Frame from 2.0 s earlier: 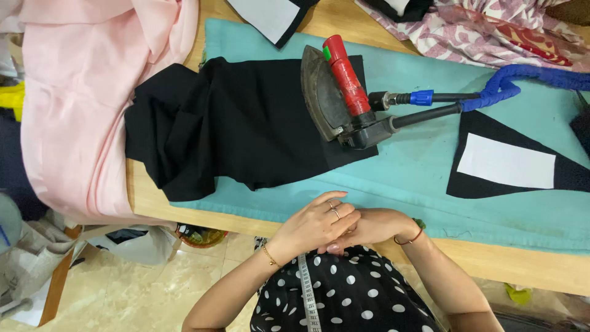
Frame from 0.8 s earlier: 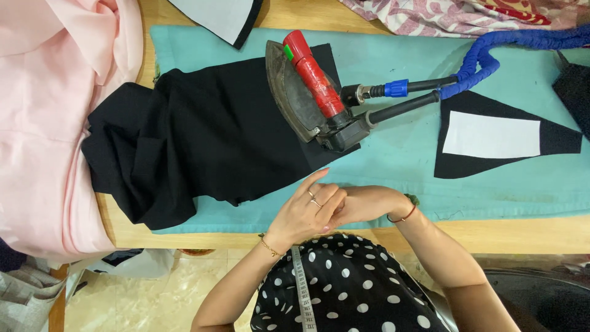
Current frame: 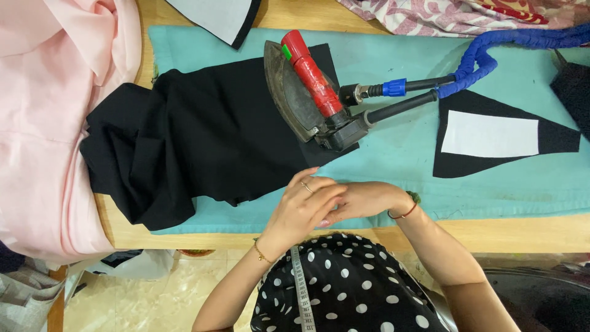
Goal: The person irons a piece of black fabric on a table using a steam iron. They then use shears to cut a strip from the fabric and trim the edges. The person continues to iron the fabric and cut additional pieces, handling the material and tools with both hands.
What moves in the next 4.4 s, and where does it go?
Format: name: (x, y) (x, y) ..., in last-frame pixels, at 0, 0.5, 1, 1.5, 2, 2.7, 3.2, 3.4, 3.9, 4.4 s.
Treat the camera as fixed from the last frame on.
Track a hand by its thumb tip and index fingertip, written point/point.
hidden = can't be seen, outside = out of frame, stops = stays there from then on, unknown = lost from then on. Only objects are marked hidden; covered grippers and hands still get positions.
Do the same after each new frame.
left hand: (332, 207)/(341, 188) (332, 204)/(340, 191) (330, 197)/(331, 190) (290, 185)/(288, 186) (299, 189)/(302, 189) (357, 218)/(356, 188) (359, 221)/(356, 183) (357, 213)/(356, 177) (339, 185)/(340, 175) (332, 184)/(336, 174)
right hand: (323, 225)/(323, 222) (331, 219)/(329, 213) (331, 217)/(330, 219) (312, 179)/(306, 171) (311, 178)/(303, 170) (322, 186)/(302, 173) (318, 186)/(302, 173) (319, 189)/(306, 175) (325, 189)/(319, 185) (324, 190)/(313, 182)

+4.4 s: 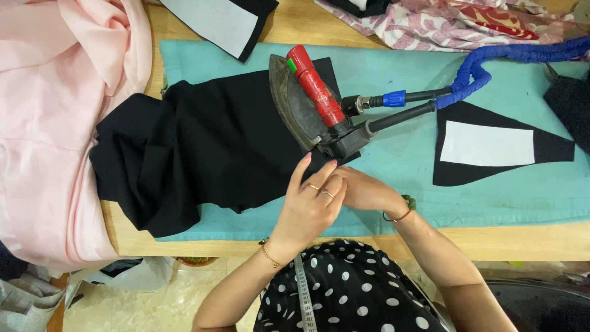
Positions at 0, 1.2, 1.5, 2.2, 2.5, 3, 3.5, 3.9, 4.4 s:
steam iron with red handle: (311, 104) (311, 104) (310, 99) (348, 143) (370, 169) (402, 165) (400, 168) (398, 167) (355, 140)
left hand: (336, 190)/(340, 180) (303, 186)/(297, 183) (287, 195)/(296, 176) (281, 188)/(288, 174) (284, 186)/(290, 175) (288, 189)/(293, 178) (283, 192)/(293, 180) (278, 204)/(289, 191) (282, 208)/(291, 195)
right hand: (326, 196)/(315, 188) (339, 145)/(339, 147) (304, 97)/(317, 40) (334, 136)/(337, 94) (358, 170)/(359, 126) (401, 165)/(406, 121) (399, 167)/(400, 128) (396, 167)/(399, 126) (350, 134)/(353, 95)

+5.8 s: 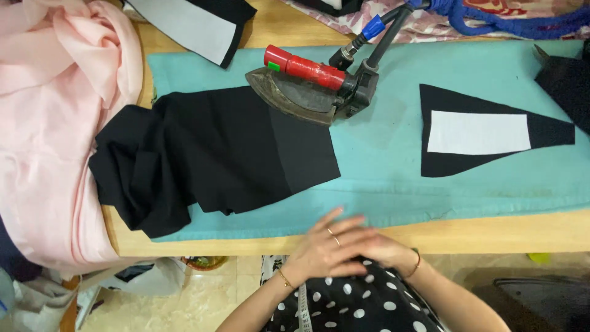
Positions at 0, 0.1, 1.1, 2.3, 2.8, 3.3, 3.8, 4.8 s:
left hand: (368, 269)/(374, 237) (374, 280)/(383, 251) (453, 247)/(458, 243) (471, 234)/(474, 235) (469, 232)/(469, 232) (473, 231)/(472, 231) (479, 235)/(472, 235) (451, 219)/(444, 218)
right hand: (344, 243)/(332, 236) (349, 248)/(336, 243) (505, 270)/(486, 290) (531, 249)/(516, 281) (531, 249)/(519, 279) (529, 247)/(517, 277) (534, 248)/(516, 279) (430, 246)/(438, 256)

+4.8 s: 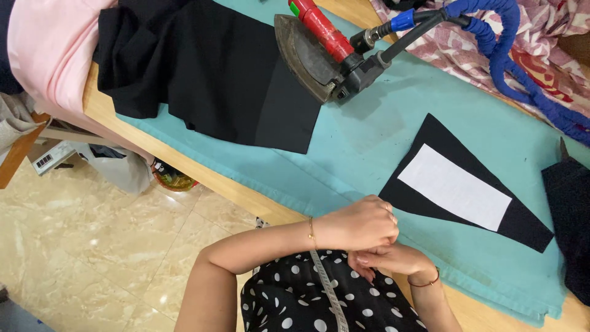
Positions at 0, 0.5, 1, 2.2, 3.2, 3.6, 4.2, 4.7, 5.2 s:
left hand: (387, 243)/(383, 240) (380, 246)/(377, 241) (379, 239)/(382, 233) (395, 220)/(392, 209) (398, 226)/(393, 203) (389, 224)/(408, 212) (397, 221)/(402, 213) (399, 212)/(403, 204) (397, 207)/(399, 204)
right hand: (356, 258)/(359, 272) (357, 257)/(365, 265) (354, 257)/(356, 265) (366, 200)/(366, 194) (369, 199)/(372, 188) (377, 194)/(382, 190) (382, 192)/(386, 185) (383, 179)/(388, 182) (385, 175)/(392, 183)

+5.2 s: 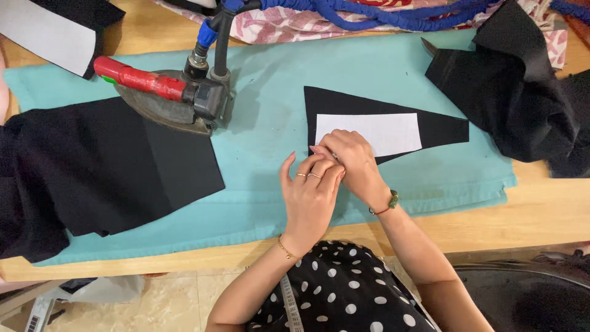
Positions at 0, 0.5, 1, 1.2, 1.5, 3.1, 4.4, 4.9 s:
folded white interfacing fabric: hidden hidden outside outside outside hidden (137, 28) (137, 28)
left hand: (340, 172)/(339, 169) (348, 170)/(346, 165) (355, 172)/(351, 169) (340, 164)/(328, 159) (332, 158)/(324, 160) (340, 156)/(333, 157) (331, 162)/(324, 162) (332, 160)/(326, 159)
right hand: (315, 151)/(325, 153) (330, 156)/(335, 151) (330, 137)/(342, 140) (340, 84)/(350, 87) outside unknown

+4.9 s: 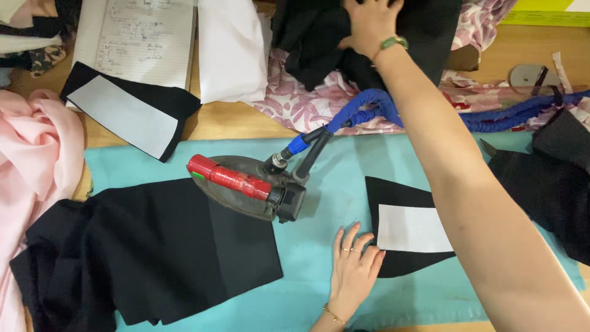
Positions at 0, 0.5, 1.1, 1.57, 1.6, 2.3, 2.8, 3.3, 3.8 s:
long black fabric remnant: (369, 41) (435, 91) (436, 207) (430, 220) (428, 221) (423, 221) (419, 234) (380, 218) (403, 231)
left hand: (382, 255)/(375, 252) (377, 265)/(371, 262) (409, 268)/(395, 238) (416, 320)/(407, 314) (413, 320)/(405, 312) (376, 211)/(367, 208) (362, 232)/(363, 215) (357, 293)/(356, 279) (381, 326)/(394, 319)
right hand: (343, 49)/(345, 3) outside (480, 226)/(468, 235) (462, 268)/(471, 242) (450, 272)/(456, 246) (405, 293)/(407, 291) (380, 323)/(385, 302) outside outside

